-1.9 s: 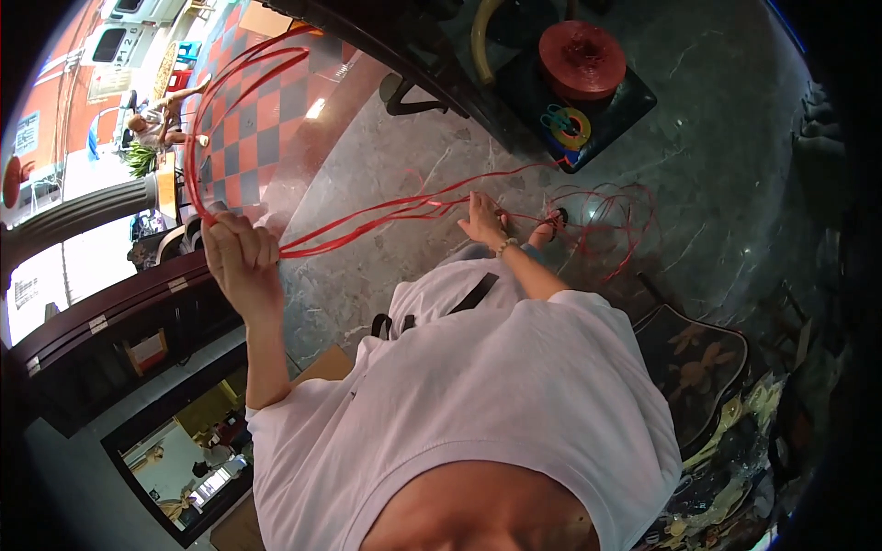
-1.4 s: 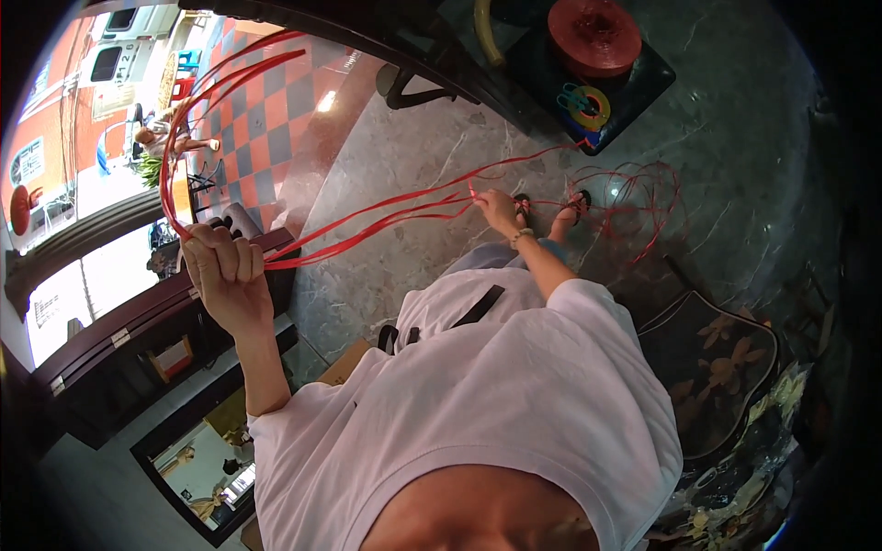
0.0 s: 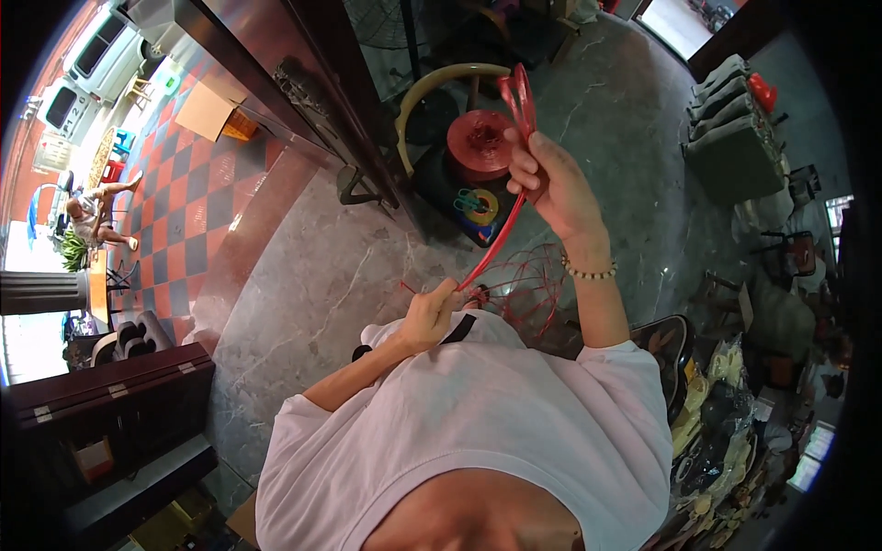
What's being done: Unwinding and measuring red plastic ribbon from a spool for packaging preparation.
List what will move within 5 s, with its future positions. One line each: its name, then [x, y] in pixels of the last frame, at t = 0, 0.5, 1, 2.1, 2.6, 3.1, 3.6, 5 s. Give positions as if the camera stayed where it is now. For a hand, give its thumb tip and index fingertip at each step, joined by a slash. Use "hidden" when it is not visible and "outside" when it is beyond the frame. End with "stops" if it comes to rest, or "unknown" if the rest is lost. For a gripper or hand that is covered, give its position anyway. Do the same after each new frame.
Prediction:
red plastic ribbon: [499, 241] [568, 148] [603, 142] [510, 308] [416, 341] [391, 341] [405, 275] [449, 282]
left hand: [453, 295]/[452, 300] [481, 200]/[476, 214] [484, 160]/[479, 171] [456, 292]/[458, 285] [377, 316]/[374, 312] [319, 337]/[323, 338] [327, 275]/[314, 269] [373, 278]/[378, 290]
right hand: [539, 137]/[508, 135] [721, 40]/[712, 48] [775, 105]/[765, 106] [578, 246]/[573, 255] [491, 347]/[487, 356] [472, 309]/[460, 303] [548, 294]/[549, 285] [404, 319]/[400, 315]

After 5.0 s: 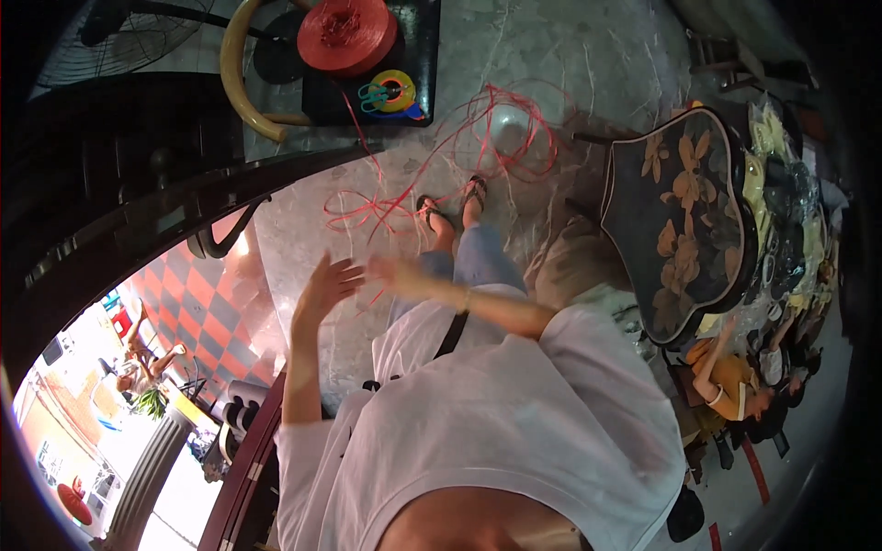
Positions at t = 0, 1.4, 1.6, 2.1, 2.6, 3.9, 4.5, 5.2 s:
red plastic ribbon: [407, 200] [438, 243] [402, 265] [388, 273] [431, 230] [393, 217] [395, 200] [444, 181]
left hand: [327, 260]/[345, 262] [414, 329]/[420, 334] [347, 383]/[343, 383] [349, 206]/[361, 205] [391, 356]/[390, 360] [359, 313]/[363, 297] [348, 247]/[346, 253] [368, 226]/[361, 223]
right hand: [386, 273]/[381, 268] [465, 130]/[460, 131] [498, 74]/[493, 73] [439, 314]/[441, 318] [485, 85]/[475, 84] [452, 167]/[446, 162] [516, 155]/[516, 157] [503, 133]/[508, 136]

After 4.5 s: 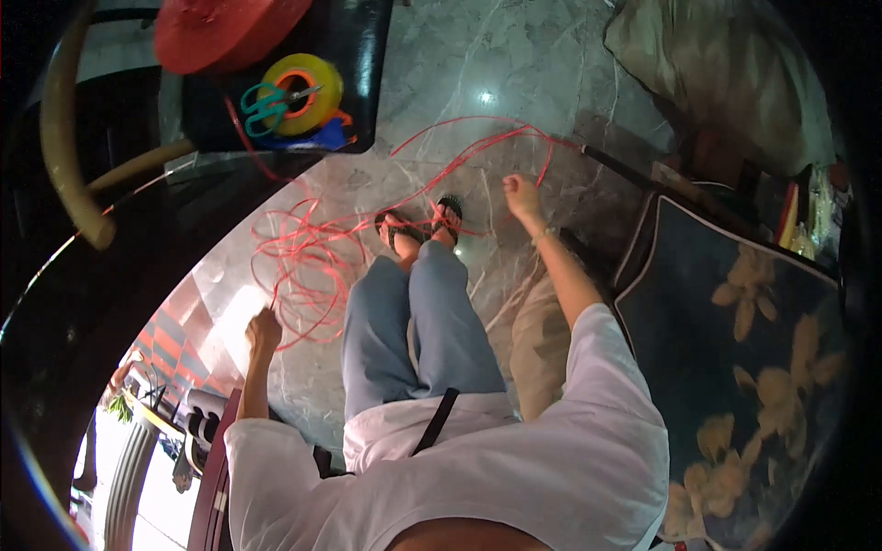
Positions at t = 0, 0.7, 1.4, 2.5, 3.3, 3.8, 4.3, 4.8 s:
red plastic ribbon: [331, 241] [401, 202] [272, 388] hidden outside [206, 490] [228, 539] [176, 513]
left hand: [271, 315]/[269, 320] [299, 273]/[291, 267] [211, 343]/[308, 298] unknown
right hand: [505, 182]/[505, 182] [487, 137]/[492, 141] [366, 415]/[368, 403] unknown

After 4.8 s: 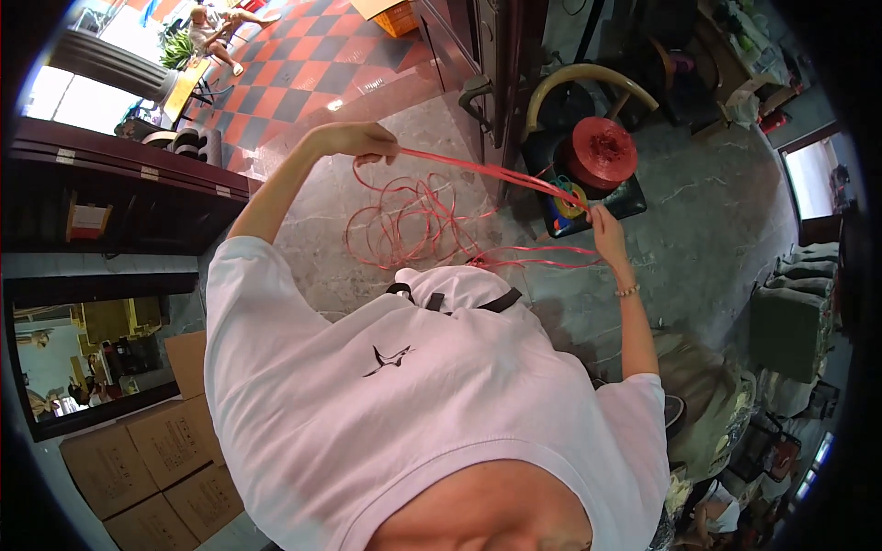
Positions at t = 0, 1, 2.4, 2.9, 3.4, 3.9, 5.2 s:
red plastic ribbon: [489, 171] [431, 171] [493, 176] [502, 183] [440, 183] [475, 208] [504, 177]
right hand: [593, 210]/[590, 215] [446, 185]/[438, 202] [508, 159]/[514, 156] [507, 163]/[508, 159] [522, 228]/[523, 239] [530, 195]/[541, 211] [540, 191]/[546, 211]

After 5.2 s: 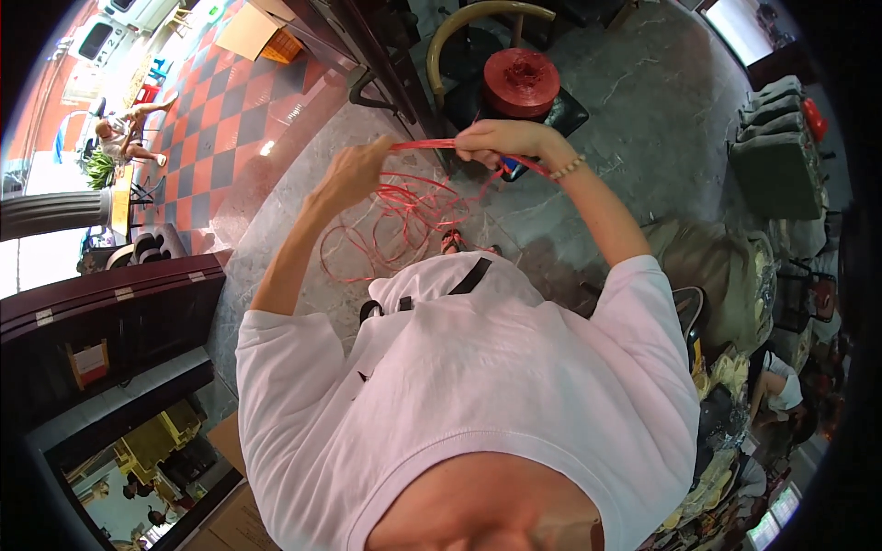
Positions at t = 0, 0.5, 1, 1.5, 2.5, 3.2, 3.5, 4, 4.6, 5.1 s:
red plastic ribbon: [420, 152] [422, 174] [435, 147] [436, 133] [406, 191] [406, 168] [432, 184] [438, 170] [456, 128] [515, 135]
left hand: [377, 162]/[388, 148] [423, 176]/[422, 149] [430, 159]/[434, 162] [430, 115]/[434, 112] [312, 176]/[296, 147] [259, 214]/[254, 196] [425, 167]/[434, 131] [403, 177]/[408, 167] [406, 150]/[411, 156] [515, 144]/[532, 158]
right hand: [459, 149]/[475, 164] [448, 163]/[468, 173] [478, 126]/[482, 137] [439, 65]/[426, 67] [458, 160]/[472, 171] [508, 157]/[521, 170] [430, 150]/[449, 162] [490, 160]/[507, 172] [532, 122]/[538, 136] [468, 52]/[464, 74]

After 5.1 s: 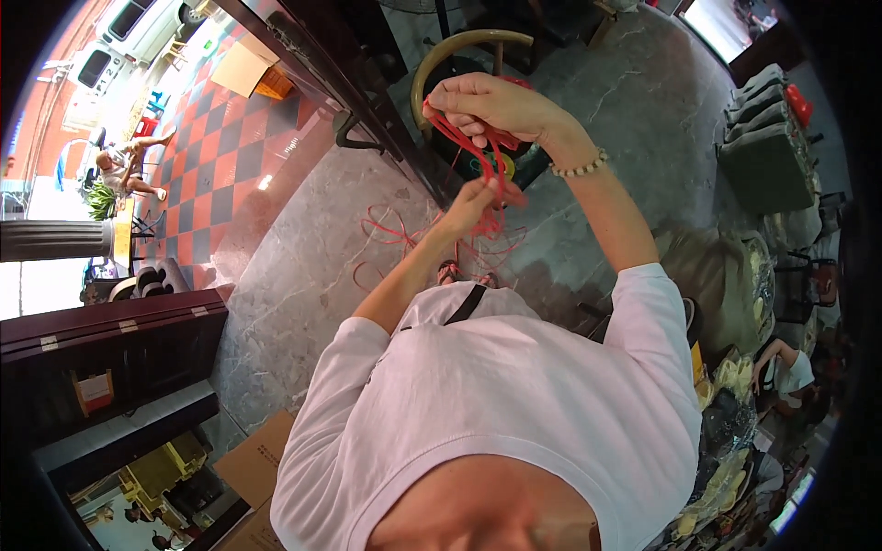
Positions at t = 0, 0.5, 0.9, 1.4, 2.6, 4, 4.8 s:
red plastic ribbon: [493, 172] [423, 195] [422, 195] [381, 171] [412, 218] [415, 216] [462, 203]
left hand: [496, 179]/[514, 191] [384, 209]/[385, 228] [369, 213]/[368, 235] [383, 191]/[385, 209] [400, 231]/[406, 205] [373, 231]/[374, 211] [449, 141]/[462, 148]
right hand: [439, 98]/[438, 119] [504, 173]/[516, 180] [517, 181]/[521, 173] [497, 149]/[497, 138] [419, 222]/[437, 221] [475, 207]/[492, 213] [413, 114]/[426, 116]

